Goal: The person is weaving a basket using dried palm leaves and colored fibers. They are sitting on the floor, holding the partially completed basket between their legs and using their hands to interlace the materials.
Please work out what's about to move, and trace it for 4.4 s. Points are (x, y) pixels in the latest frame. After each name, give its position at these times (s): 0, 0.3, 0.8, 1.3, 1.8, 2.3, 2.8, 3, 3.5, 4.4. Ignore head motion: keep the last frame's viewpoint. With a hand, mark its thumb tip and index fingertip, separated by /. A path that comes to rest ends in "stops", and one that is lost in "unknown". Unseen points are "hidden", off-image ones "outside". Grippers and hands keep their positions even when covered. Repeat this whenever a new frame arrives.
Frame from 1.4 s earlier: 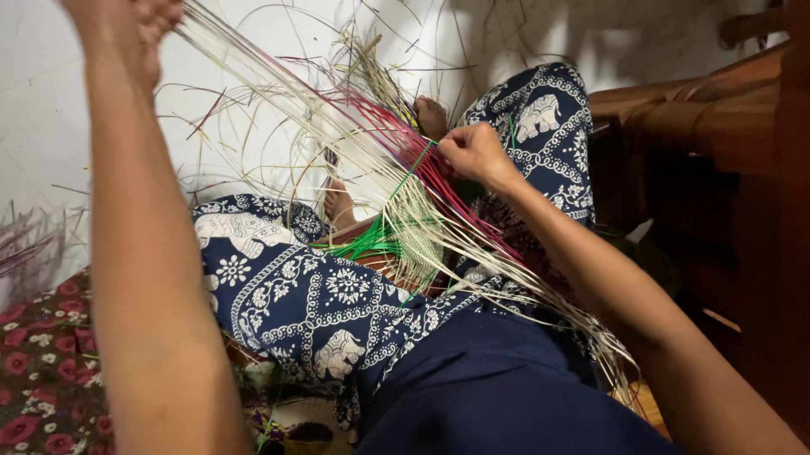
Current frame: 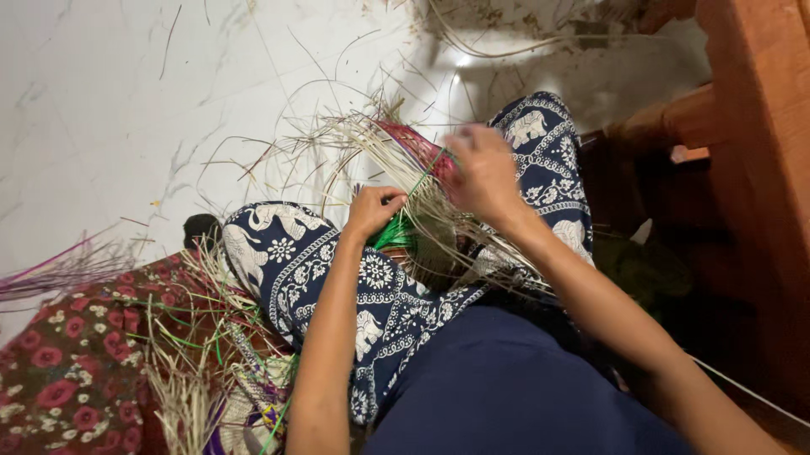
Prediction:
right hand: (457, 172)/(445, 138) (476, 194)/(477, 184) (457, 232)/(465, 236) (703, 265)/(701, 244) (657, 256)/(667, 236) (415, 213)/(423, 208) (419, 206)/(419, 198) (423, 189)/(426, 190) (381, 160)/(380, 154) (405, 169)/(418, 178)

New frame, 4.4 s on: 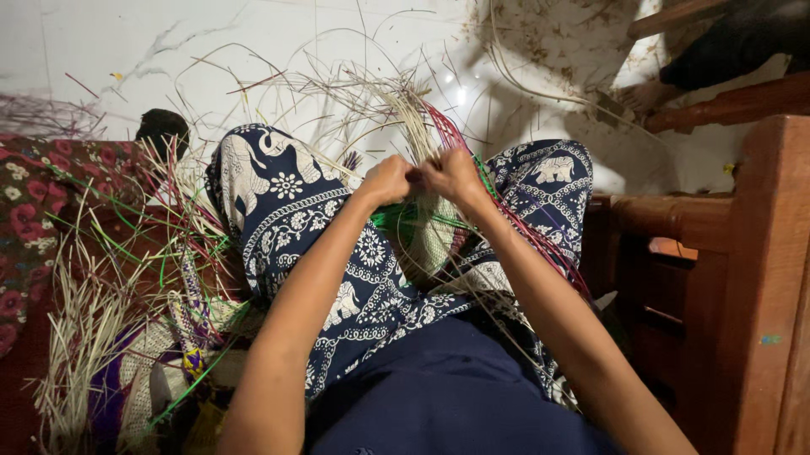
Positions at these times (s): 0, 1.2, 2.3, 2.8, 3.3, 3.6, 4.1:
right hand: (423, 164)/(431, 178) (428, 184)/(434, 181) (437, 195)/(447, 192) (425, 154)/(439, 150) (431, 174)/(446, 176) (424, 183)/(434, 184) (441, 162)/(454, 172)

